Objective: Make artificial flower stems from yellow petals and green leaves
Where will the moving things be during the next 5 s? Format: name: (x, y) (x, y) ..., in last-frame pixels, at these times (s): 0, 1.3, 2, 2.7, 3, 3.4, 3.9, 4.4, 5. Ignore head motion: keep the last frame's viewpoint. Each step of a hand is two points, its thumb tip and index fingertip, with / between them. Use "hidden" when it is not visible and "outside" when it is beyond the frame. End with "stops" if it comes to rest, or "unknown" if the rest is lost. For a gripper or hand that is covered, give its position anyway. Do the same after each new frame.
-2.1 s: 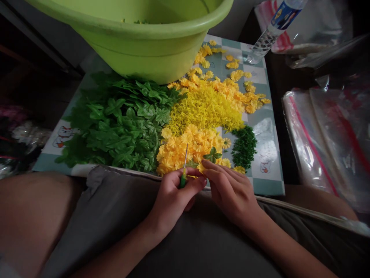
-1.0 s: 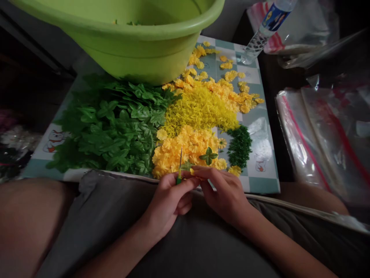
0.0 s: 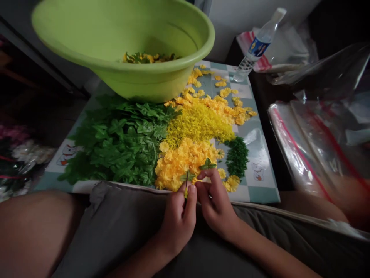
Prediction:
green-handled needle tool: (186, 190) (176, 177) (179, 176) (171, 182) (172, 180) (170, 187) (168, 199) stops
yellow fabric petal: (195, 181) (195, 184) (191, 184) (191, 182) (191, 184) (191, 182) (194, 193) stops
left hand: (197, 188)/(195, 199) (194, 178)/(185, 197) (194, 177)/(187, 194) (193, 176)/(185, 184) (192, 176)/(184, 187) (192, 184)/(190, 197) (191, 200)/(191, 210) (195, 204)/(191, 213) (196, 203)/(192, 211)
right hand: (199, 192)/(196, 190) (199, 187)/(194, 180) (192, 182)/(196, 189) (193, 177)/(192, 182) (195, 178)/(190, 187) (196, 189)/(194, 186) (199, 202)/(198, 197) (200, 204)/(195, 200) (198, 203)/(194, 199)

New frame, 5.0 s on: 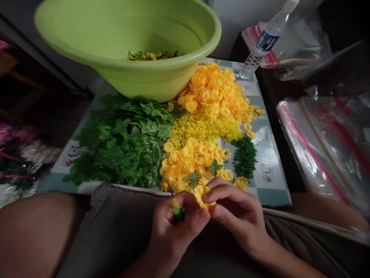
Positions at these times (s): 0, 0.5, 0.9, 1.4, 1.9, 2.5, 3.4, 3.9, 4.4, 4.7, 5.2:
green-handled needle tool: (176, 205) (176, 201) (183, 197) (184, 197) (184, 193) (182, 199) (184, 199) (188, 200) (192, 174) (199, 178) (208, 189)
yellow fabric petal: (203, 197) (203, 196) (201, 191) (205, 191) (200, 187) (204, 192) (205, 195) (206, 196) (217, 170) (216, 174) (222, 172)
left hand: (206, 208)/(201, 216) (203, 203)/(201, 212) (203, 202)/(194, 208) (202, 197)/(194, 212) (199, 194)/(193, 199) (209, 199)/(209, 208) (208, 199)/(206, 214) (207, 198)/(203, 217) (196, 176)/(199, 173) (198, 182)/(202, 195) (208, 194)/(210, 210)
right hand: (209, 208)/(205, 204) (208, 205)/(204, 202) (210, 209)/(200, 204) (221, 173)/(220, 179) (213, 195)/(202, 186) (212, 198)/(208, 194) (214, 198)/(208, 197) (212, 179)/(212, 187) (223, 168)/(225, 151) (224, 171)/(225, 153) (229, 175)/(231, 161)

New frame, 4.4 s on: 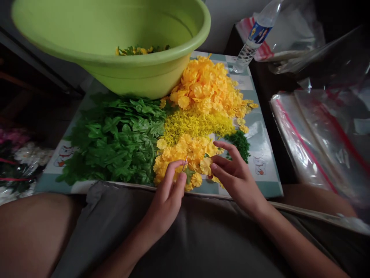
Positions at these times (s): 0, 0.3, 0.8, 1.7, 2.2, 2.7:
green-handled needle tool: (183, 170) (190, 174) (198, 185) (199, 185) (197, 185) (196, 188)
yellow fabric petal: (206, 165) (205, 170) (210, 167) (213, 170) (205, 170) (207, 177)
left hand: (185, 173)/(189, 169) (188, 178)/(192, 191) (198, 189)/(200, 205) stops
right hand: (212, 164)/(214, 147) (212, 166)/(214, 149) (217, 170)/(218, 156) (217, 173)/(217, 161) (216, 184)/(209, 173) (216, 181)/(215, 167)

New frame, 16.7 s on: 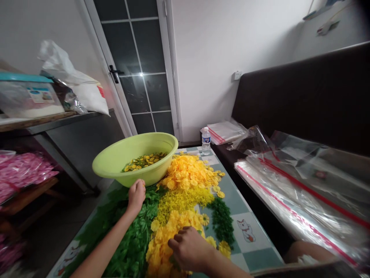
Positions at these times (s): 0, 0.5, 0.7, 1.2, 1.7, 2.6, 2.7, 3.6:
green-handled needle tool: hidden (143, 225) (145, 257) (146, 259) (153, 258) hidden hidden outside
left hand: (147, 178)/(147, 176) (144, 213)/(148, 225) (145, 235)/(147, 248) (150, 245)/(150, 256) (157, 247)/(155, 257) unknown
right hand: (174, 253)/(175, 251) (188, 225)/(188, 225) (194, 220)/(197, 218) (187, 230)/(186, 220) (178, 229)/(179, 221) outside/(188, 242) outside/(196, 260) outside

